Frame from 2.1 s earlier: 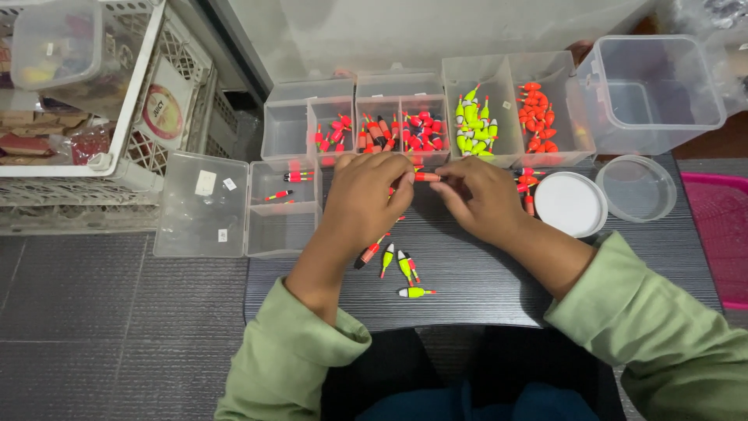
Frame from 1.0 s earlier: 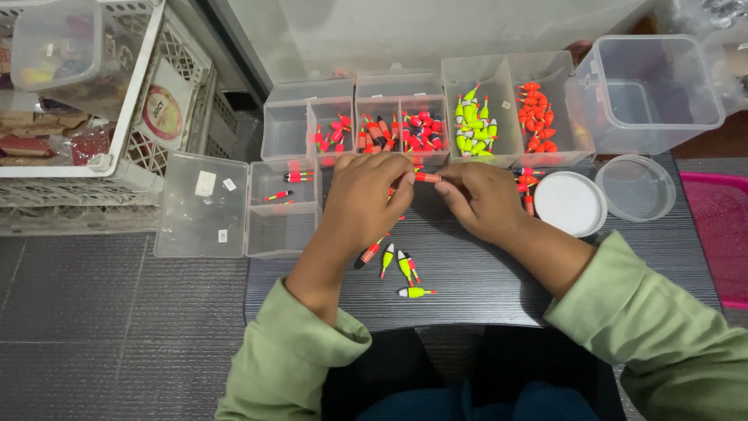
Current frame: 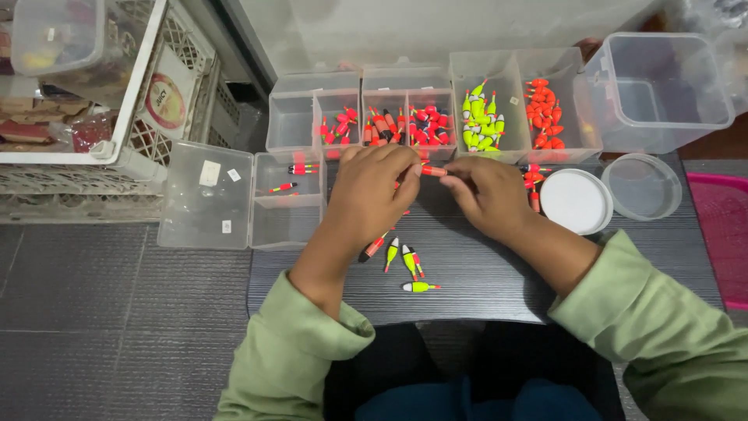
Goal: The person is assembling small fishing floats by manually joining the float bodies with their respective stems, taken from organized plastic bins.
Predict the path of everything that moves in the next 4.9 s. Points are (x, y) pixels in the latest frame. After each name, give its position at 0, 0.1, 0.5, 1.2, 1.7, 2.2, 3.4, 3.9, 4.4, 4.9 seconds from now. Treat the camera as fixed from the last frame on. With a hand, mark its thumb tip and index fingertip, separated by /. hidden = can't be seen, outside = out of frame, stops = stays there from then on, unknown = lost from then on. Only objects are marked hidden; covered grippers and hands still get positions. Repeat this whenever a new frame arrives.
yellow float with white tip: hidden hidden (391, 217) (452, 198) (461, 191) (457, 188) (458, 188) (460, 190) (459, 190) (470, 170)
left hand: (418, 170)/(416, 171) (412, 166)/(409, 164) (357, 136)/(355, 130) (440, 198)/(438, 194) (448, 196)/(447, 195) (443, 192)/(445, 189) (444, 190)/(447, 187) (445, 191)/(450, 187) (445, 190)/(448, 189) (447, 183)/(452, 159)
right hand: (440, 179)/(443, 164) (437, 173)/(442, 161) (402, 163)/(400, 141) (453, 202)/(461, 194) (468, 196)/(472, 185) (466, 196)/(469, 182) (466, 198)/(473, 179) (466, 197)/(472, 187) (463, 200)/(470, 180) (475, 180)/(483, 168)

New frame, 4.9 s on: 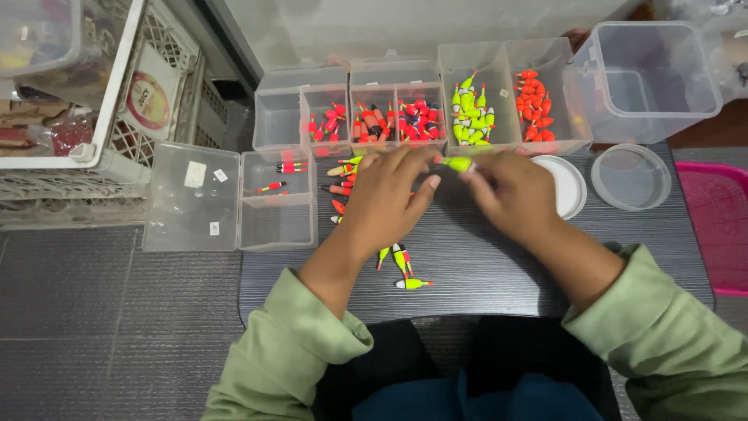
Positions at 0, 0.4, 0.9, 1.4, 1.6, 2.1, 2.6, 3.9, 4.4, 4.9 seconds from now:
yellow float with white tip: (413, 283) (413, 283) (428, 206) (439, 181) (441, 180) (443, 182) (442, 186) (439, 179) (441, 177) hidden
left hand: (435, 179)/(440, 154) (416, 163)/(417, 141) (428, 177)/(428, 168) (437, 179)/(433, 180) (439, 185)/(439, 173) (440, 182)/(436, 178) (436, 185)/(431, 186) (436, 185)/(436, 174) (439, 184)/(440, 167) (404, 225)/(404, 194)
right hand: (464, 174)/(472, 162) (420, 259)/(423, 238) (431, 212)/(437, 206) (450, 188)/(453, 180) (451, 186)/(451, 183) (455, 185)/(453, 185) (454, 191)/(450, 188) (453, 181)/(449, 190) (455, 178)/(448, 183) (497, 127)/(503, 106)

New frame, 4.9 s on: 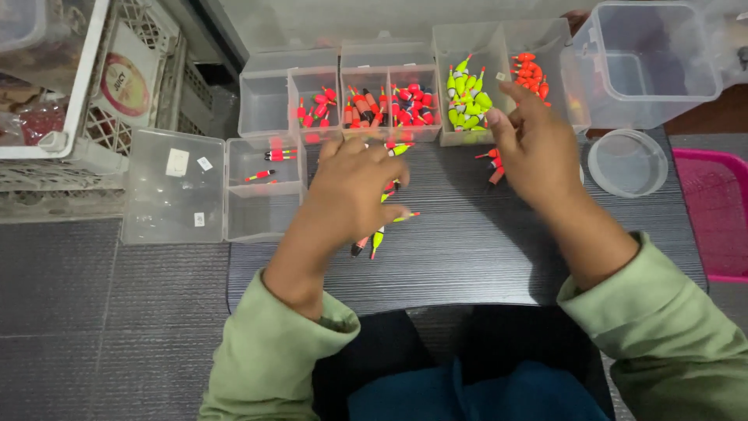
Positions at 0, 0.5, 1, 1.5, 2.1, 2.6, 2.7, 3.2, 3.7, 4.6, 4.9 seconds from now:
yellow float with white tip: (402, 218) (412, 186) (423, 181) (434, 174) (438, 165) stops
left hand: (399, 215)/(399, 183) (411, 198)/(406, 187) (428, 194)/(423, 176) (428, 174)/(421, 176) (433, 171)/(424, 166) (432, 171)/(430, 163) (437, 173)/(436, 157) (437, 169)/(432, 163) (439, 177)/(437, 161) (433, 167)/(428, 169) (437, 170)/(438, 157)
right hand: (495, 112)/(501, 90) (437, 194)/(431, 177) (441, 185)/(437, 181) (445, 176)/(444, 179) (449, 171)/(445, 169) stops

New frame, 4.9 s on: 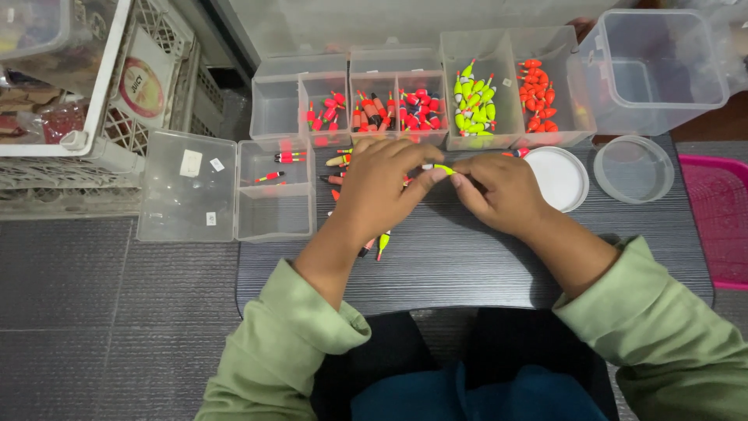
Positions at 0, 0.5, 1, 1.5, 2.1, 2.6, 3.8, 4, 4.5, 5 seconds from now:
short red float with dark tip: hidden hidden (420, 179) (440, 176) stops
left hand: (442, 173)/(443, 160) (402, 178)/(398, 166) (422, 188)/(423, 168) (433, 183)/(434, 182) (435, 175)/(434, 171) (441, 179)/(436, 178) (450, 181)/(447, 165) (445, 181)/(441, 171) (445, 178)/(443, 164) (441, 182)/(441, 164)
right hand: (452, 175)/(449, 170) (491, 123)/(511, 93) (436, 188)/(428, 170) (449, 174)/(446, 166) (449, 173)/(446, 172) stops

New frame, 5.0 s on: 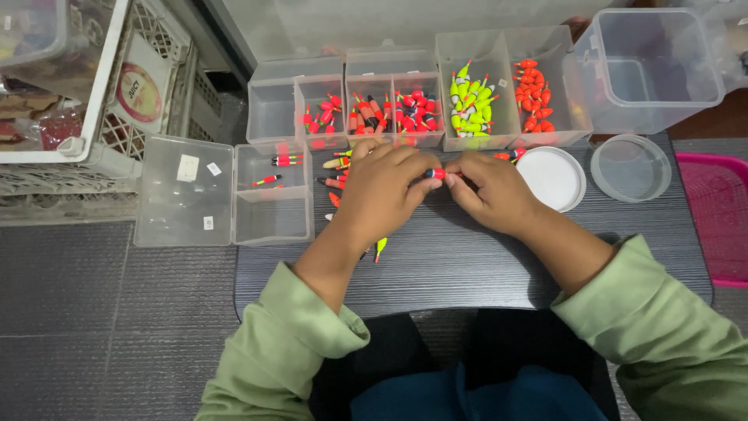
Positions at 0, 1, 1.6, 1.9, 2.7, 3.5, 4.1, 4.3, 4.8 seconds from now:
yellow float with white tip: (381, 244) (381, 244) (381, 244) (385, 247) (457, 184) stops
left hand: (437, 184)/(438, 166) (436, 184)/(437, 165) (362, 129)/(366, 111) (407, 158)/(410, 141) (442, 191)/(436, 189) (441, 185)/(439, 184) stops
right hand: (448, 178)/(446, 177) (447, 178)/(446, 176) (418, 144)/(417, 123) (385, 249)/(388, 236) (465, 189)/(464, 176) (459, 196)/(463, 178) (460, 198)/(464, 175) (462, 192)/(465, 183) (461, 197)/(467, 174)

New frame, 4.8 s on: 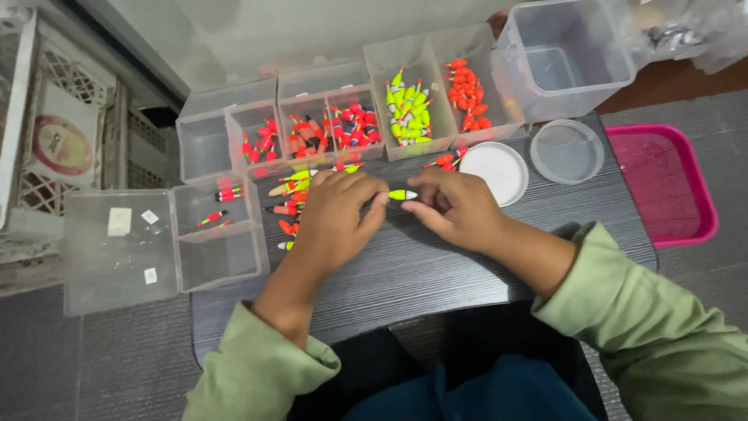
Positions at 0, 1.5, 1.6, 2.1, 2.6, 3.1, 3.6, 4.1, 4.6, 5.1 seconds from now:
slim red float with thin stem: (346, 200) (346, 200) (346, 200) (346, 200) (346, 200) (353, 193) (359, 187) (388, 197) (390, 190) (391, 190)
left hand: (385, 198)/(388, 195) (386, 199)/(387, 193) (384, 198)/(387, 192) (383, 185)/(379, 162) (304, 161)/(303, 135) (356, 204)/(355, 186) (345, 193)/(343, 181) (374, 202)/(374, 199) (379, 199)/(379, 197) (380, 199)/(380, 196)
right hand: (408, 206)/(410, 183) (408, 203)/(410, 184) (409, 200)/(410, 186) (406, 188)/(408, 178) (352, 213)/(358, 192) (388, 201)/(393, 189) (369, 184)/(365, 175) (393, 201)/(394, 195) (395, 193)/(395, 184) (399, 190)/(399, 188)

